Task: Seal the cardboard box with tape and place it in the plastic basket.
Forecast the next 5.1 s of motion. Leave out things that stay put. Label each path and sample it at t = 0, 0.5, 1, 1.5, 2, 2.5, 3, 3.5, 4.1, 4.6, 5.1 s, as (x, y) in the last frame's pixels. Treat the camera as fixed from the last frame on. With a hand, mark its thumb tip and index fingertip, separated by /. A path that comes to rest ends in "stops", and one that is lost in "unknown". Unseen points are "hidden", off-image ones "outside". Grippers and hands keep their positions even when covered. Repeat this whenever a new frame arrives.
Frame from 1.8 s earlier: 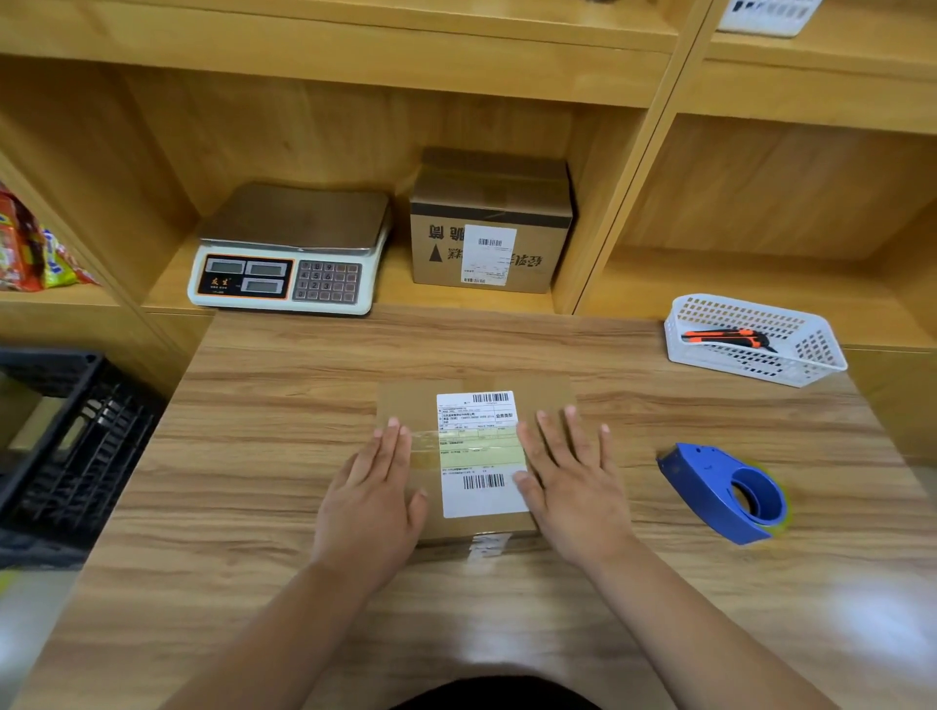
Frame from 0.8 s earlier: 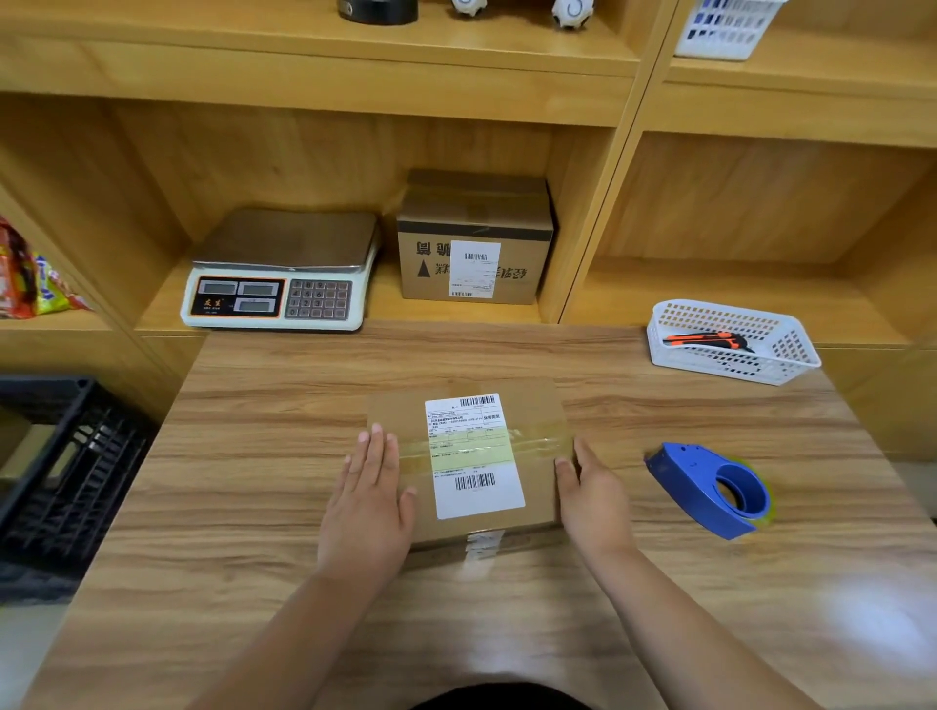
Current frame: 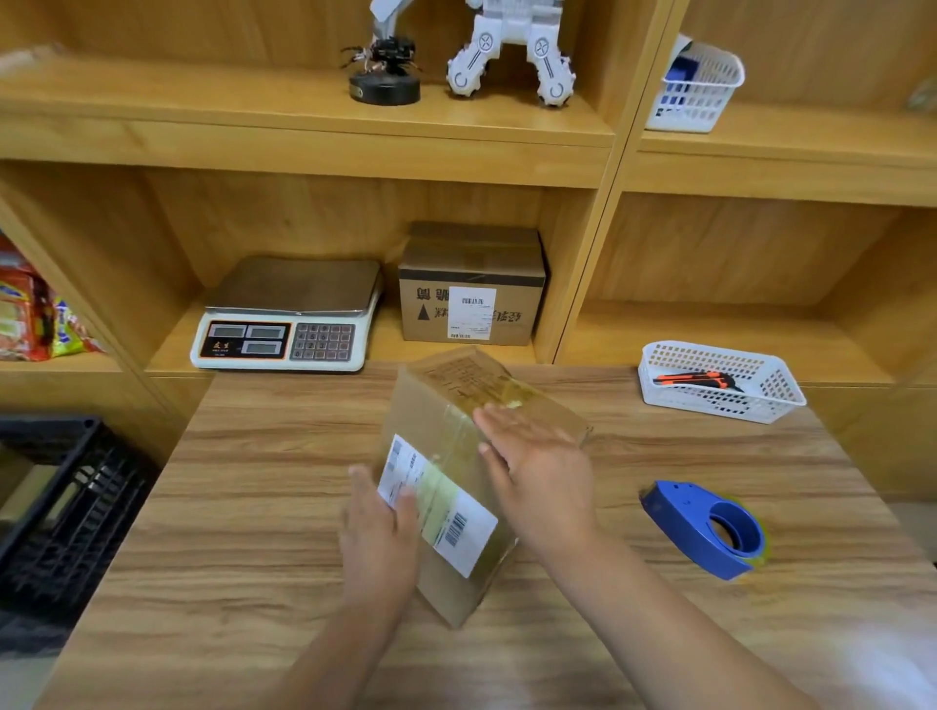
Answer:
taped cardboard box with shipping label: (468, 480) (462, 500) (446, 509) (451, 512) (451, 517) (454, 508) (456, 508) (456, 510) (453, 518) (456, 516) (464, 495)
left hand: (403, 487)/(371, 475) (425, 415)/(427, 387) (457, 475)/(422, 402) (449, 490)/(427, 407) (458, 501)/(469, 381) (486, 446)/(492, 402) (483, 406)/(483, 411) (477, 404)/(483, 411) (473, 427)/(483, 388) (430, 449)/(442, 403) (435, 483)/(365, 442)
right hand: (484, 451)/(475, 417) (454, 512)/(436, 481) (468, 469)/(463, 443) (461, 446)/(483, 409) (457, 469)/(490, 394) (478, 419)/(507, 420) (482, 402)/(512, 424) (483, 411)/(507, 427) (462, 465)/(492, 414) (503, 422)/(497, 420) (545, 422)/(545, 459)

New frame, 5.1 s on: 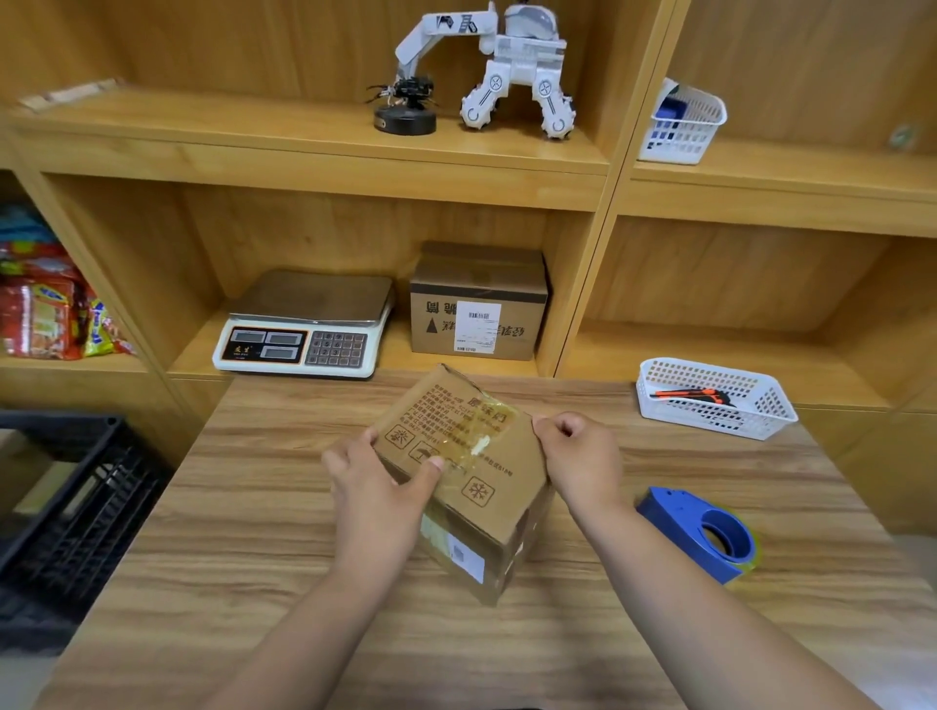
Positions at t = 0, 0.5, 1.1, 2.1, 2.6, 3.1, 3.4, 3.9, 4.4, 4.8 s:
taped cardboard box with shipping label: (463, 476) (483, 460) (481, 476) (470, 473) (477, 479) (447, 566) (274, 672) outside outside outside
left hand: (437, 460)/(374, 423) (446, 440)/(427, 450) (400, 463)/(398, 475) (398, 465)/(399, 479) (401, 466)/(405, 481) (350, 649)/(350, 613) outside outside outside outside
right hand: (539, 412)/(538, 445) (454, 473)/(449, 474) (431, 499)/(425, 452) (530, 454)/(530, 427) (548, 469)/(547, 433) (516, 537)/(520, 529) (368, 608)/(388, 554) outside outside outside

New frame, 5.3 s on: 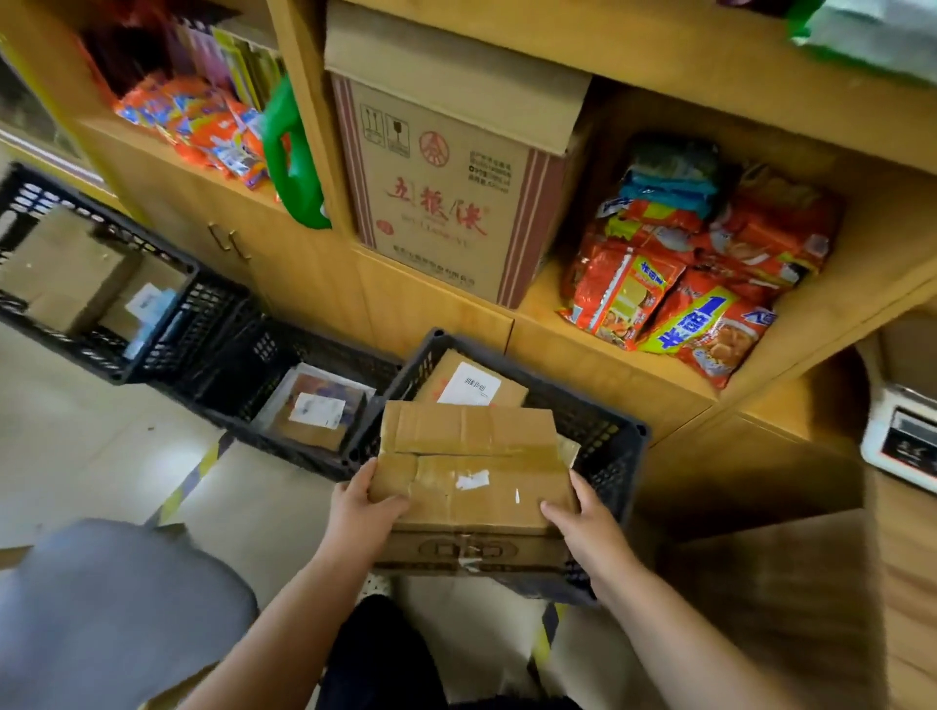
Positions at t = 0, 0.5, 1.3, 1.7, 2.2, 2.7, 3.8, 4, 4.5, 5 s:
taped cardboard box with shipping label: (470, 486) (450, 480) (458, 477) (468, 484) (518, 514) (565, 456) (562, 472) (560, 471) (567, 463) (467, 398)
left hand: (405, 490)/(372, 456) (391, 426)/(384, 402) (427, 371)/(407, 375) (438, 376)/(419, 379) (471, 404)/(459, 409) (504, 393)/(499, 383) (493, 413)/(503, 414) (497, 435)/(491, 443) (503, 402)/(495, 411) (408, 359)/(414, 343)
right hand: (542, 495)/(566, 466) (483, 485)/(511, 477) (524, 437)/(527, 455) (538, 443)/(541, 465) (589, 474)/(591, 487) (627, 461)/(631, 474) (628, 417)/(646, 425) (609, 398)/(634, 403) (636, 398)/(648, 408) (503, 427)/(514, 423)

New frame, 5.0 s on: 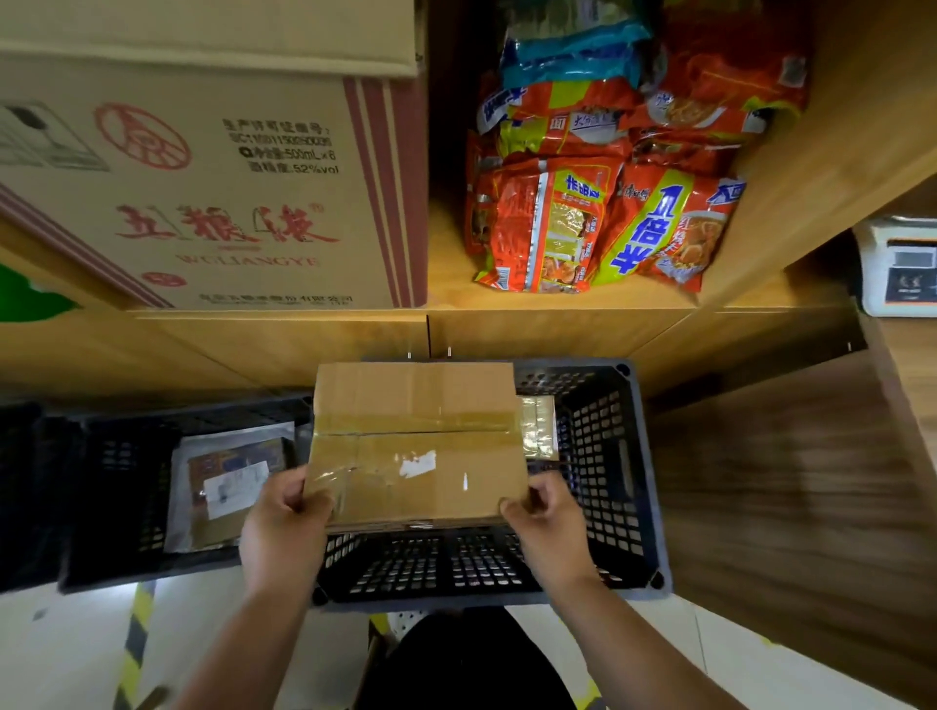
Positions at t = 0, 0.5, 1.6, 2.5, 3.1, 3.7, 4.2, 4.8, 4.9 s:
taped cardboard box with shipping label: (419, 445) (403, 456) (400, 463) (400, 463) (411, 445) (572, 483) (618, 493) (590, 497) (593, 505)
left hand: (325, 495)/(320, 470) (435, 509)/(423, 451) (548, 449)/(533, 428) (571, 443)/(549, 404) (360, 506)/(316, 492) (548, 544)/(508, 509) (587, 550)/(570, 549) (544, 538)/(542, 548) (544, 548)/(542, 557)
right hand: (501, 505)/(515, 497) (520, 494)/(519, 509) (562, 439)/(557, 439) (549, 462)/(533, 466) (492, 509)/(498, 489) (657, 452)/(664, 396) (624, 426)/(617, 376) (551, 408)/(539, 376) (553, 418)/(542, 385)

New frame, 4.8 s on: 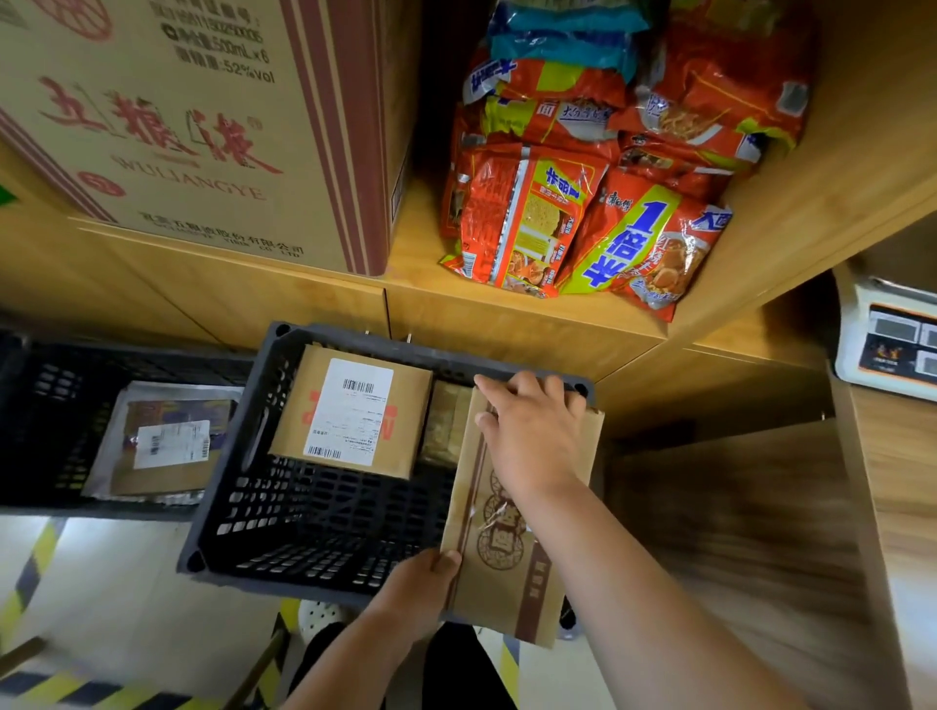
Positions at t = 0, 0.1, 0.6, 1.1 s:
taped cardboard box with shipping label: (518, 515) (520, 525) (517, 509) (510, 484)
left hand: (451, 545)/(451, 558) (450, 556)/(450, 568) (456, 538)/(454, 556) (455, 525)/(469, 518)
right hand: (483, 402)/(479, 367) (484, 414)/(481, 377) (503, 428)/(501, 385) (505, 501)/(508, 444)

